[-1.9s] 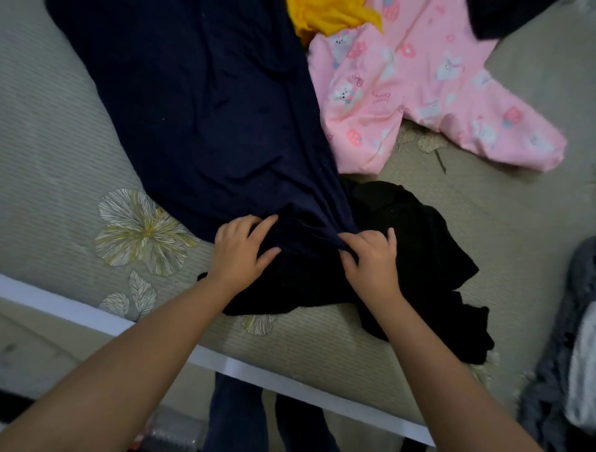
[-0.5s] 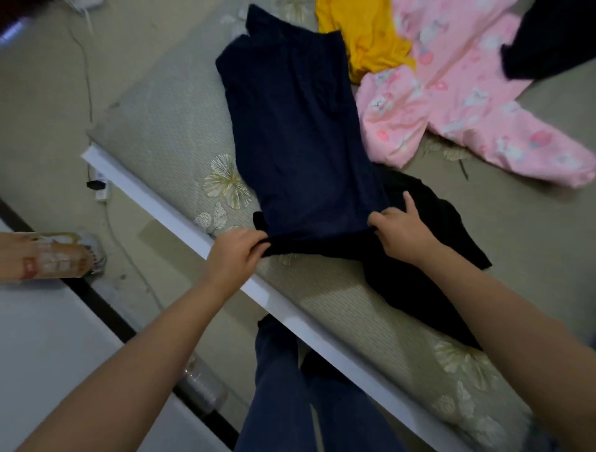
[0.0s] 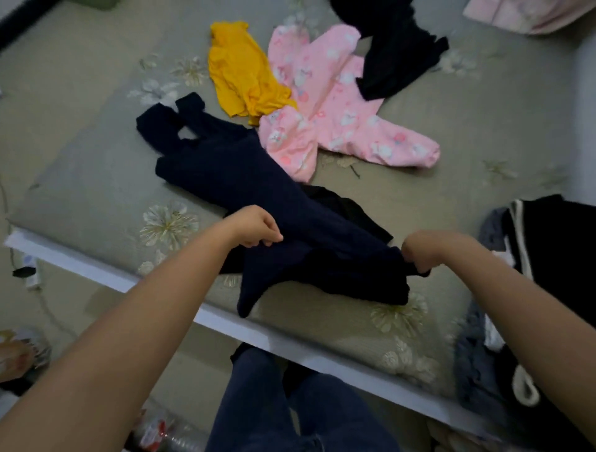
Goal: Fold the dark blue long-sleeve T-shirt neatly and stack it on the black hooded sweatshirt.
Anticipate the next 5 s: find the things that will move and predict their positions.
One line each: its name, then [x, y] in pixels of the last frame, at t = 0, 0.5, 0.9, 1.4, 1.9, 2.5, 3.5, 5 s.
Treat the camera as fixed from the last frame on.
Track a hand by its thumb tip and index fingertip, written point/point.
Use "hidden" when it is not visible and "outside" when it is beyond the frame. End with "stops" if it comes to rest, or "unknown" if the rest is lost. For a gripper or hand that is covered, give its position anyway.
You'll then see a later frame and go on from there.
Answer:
dark blue long-sleeve T-shirt: [279, 214] [249, 190] [229, 184] [226, 172] [257, 205] [284, 221] outside outside
left hand: [283, 236]/[277, 240] [180, 204]/[175, 206] [170, 187]/[164, 183] [142, 210]/[151, 205] [245, 182]/[255, 167] [283, 151]/[283, 152] unknown
right hand: [419, 265]/[413, 269] [273, 214]/[271, 217] [202, 171]/[209, 174] [192, 178]/[195, 185] [277, 242]/[269, 236] [325, 236]/[319, 234] unknown

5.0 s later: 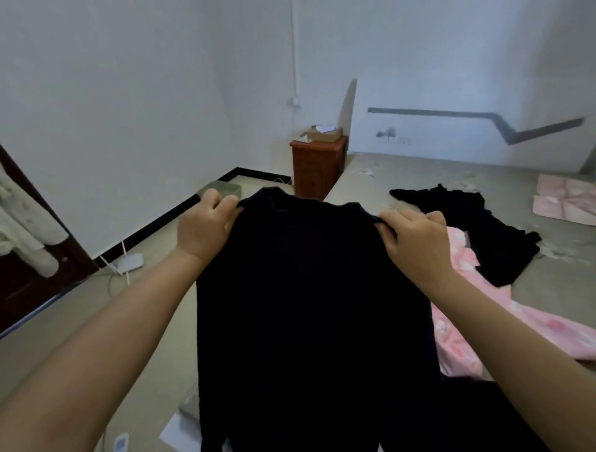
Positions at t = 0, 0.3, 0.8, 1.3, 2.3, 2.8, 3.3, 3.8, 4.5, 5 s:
dark blue long-sleeve T-shirt: [312, 349] [292, 346] [307, 328] [308, 345] [314, 361] [323, 343] [326, 347] [322, 346] [310, 348] [313, 345]
left hand: [241, 207]/[235, 202] [269, 260]/[265, 261] [292, 264]/[287, 265] [296, 309]/[291, 297] [312, 337]/[312, 322] [356, 320]/[352, 307] [358, 325]/[350, 309] [355, 325]/[349, 308] [277, 313]/[273, 301] [297, 295]/[296, 300]
right hand: [381, 219]/[381, 225] [345, 267]/[350, 274] [354, 261]/[361, 262] [315, 319]/[319, 312] [385, 353]/[391, 357] [445, 320]/[452, 319] [398, 368]/[416, 370] [395, 391]/[398, 393] [331, 317]/[336, 315] [388, 325]/[386, 324]

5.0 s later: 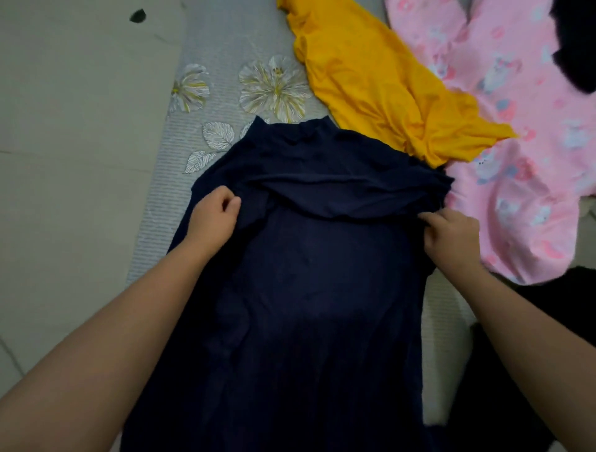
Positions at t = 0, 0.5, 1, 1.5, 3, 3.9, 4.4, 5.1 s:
dark blue long-sleeve T-shirt: [298, 298] [306, 298] [315, 286] [320, 280] [315, 265] [319, 281] [322, 282] [310, 280]
left hand: [235, 197]/[237, 209] [213, 228]/[223, 203] [250, 204]/[242, 218] [267, 202]/[263, 194] [270, 195]/[266, 194] [273, 230]/[261, 198] [286, 230]/[260, 202] [255, 246]/[252, 205]
right hand: [437, 224]/[426, 217] [441, 252]/[441, 253] [464, 164]/[452, 168] [448, 195]/[444, 188] [433, 185]/[442, 177] [422, 245]/[404, 210] [385, 255]/[397, 215] [333, 262]/[342, 231]

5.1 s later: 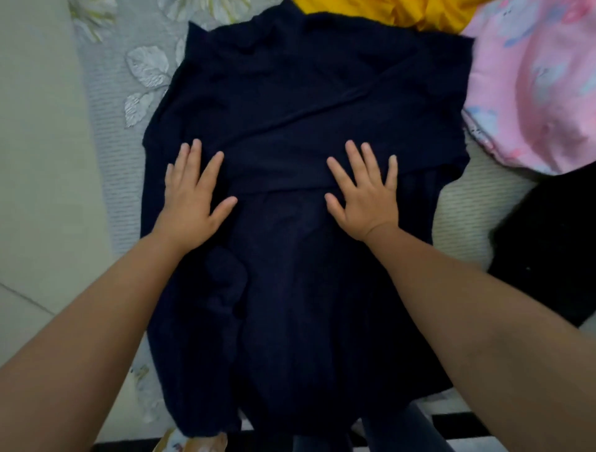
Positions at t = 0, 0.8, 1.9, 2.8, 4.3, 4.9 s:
dark blue long-sleeve T-shirt: [303, 219] [296, 262] [320, 246] [312, 226] [306, 239] [305, 234]
left hand: [232, 195]/[215, 148] [119, 393]/[125, 386] [216, 211]/[200, 177] [187, 146]/[183, 142] [194, 243]/[190, 199] [135, 127]/[133, 120]
right hand: [326, 193]/[330, 155] [278, 318]/[261, 286] [329, 175]/[355, 123] [441, 147]/[434, 121] [345, 191]/[328, 148] [339, 204]/[332, 160]

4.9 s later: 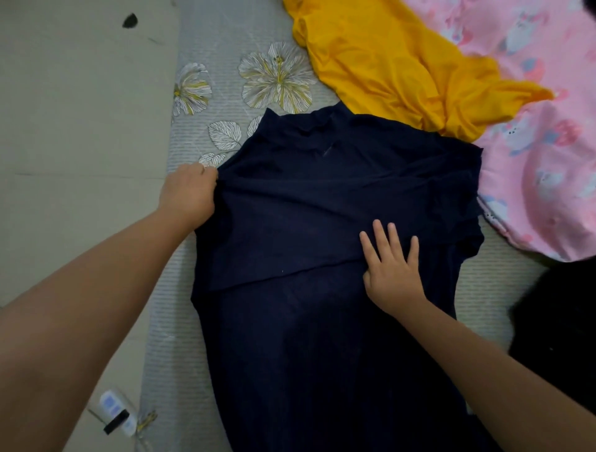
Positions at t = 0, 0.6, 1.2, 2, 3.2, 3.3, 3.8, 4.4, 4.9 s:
dark blue long-sleeve T-shirt: [335, 289] [333, 274] [336, 272] [333, 302] [352, 368] [349, 371] [360, 381] outside outside
left hand: [205, 180]/[203, 174] [261, 249]/[250, 225] [257, 251]/[248, 222] outside outside outside outside outside outside/[149, 431]
right hand: [367, 265]/[364, 226] [354, 264]/[362, 239] [352, 263]/[360, 234] outside/[422, 439] outside/[568, 446] outside/[558, 438] outside outside outside/[591, 367]

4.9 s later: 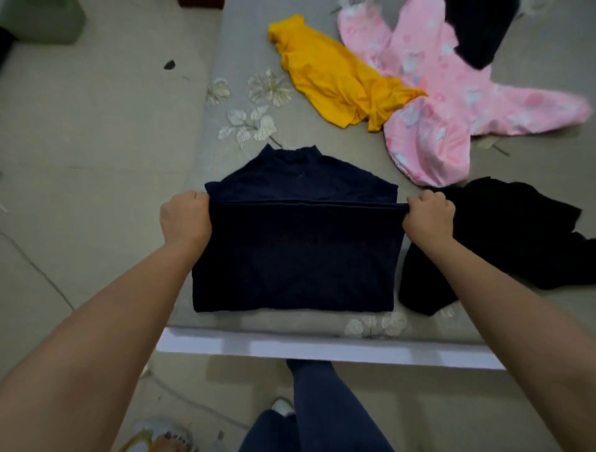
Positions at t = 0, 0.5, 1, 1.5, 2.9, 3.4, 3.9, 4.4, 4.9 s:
dark blue long-sleeve T-shirt: [298, 242] [300, 211] [297, 212] [299, 213] [329, 227] [291, 214] [253, 213] [253, 210] [249, 235]
left hand: [188, 212]/[196, 211] [215, 152]/[217, 148] [264, 219]/[258, 206] [247, 238]/[243, 219] [370, 206]/[390, 201] [313, 176]/[323, 173] [184, 203]/[210, 187] [198, 219]/[223, 204] [215, 228]/[229, 228]
right hand: [416, 212]/[415, 205] [395, 155]/[394, 156] [329, 210]/[333, 199] [361, 220]/[364, 206] [377, 252]/[381, 256] [325, 236]/[327, 236] [201, 281]/[215, 268] [211, 252]/[230, 237] [233, 297]/[240, 284]

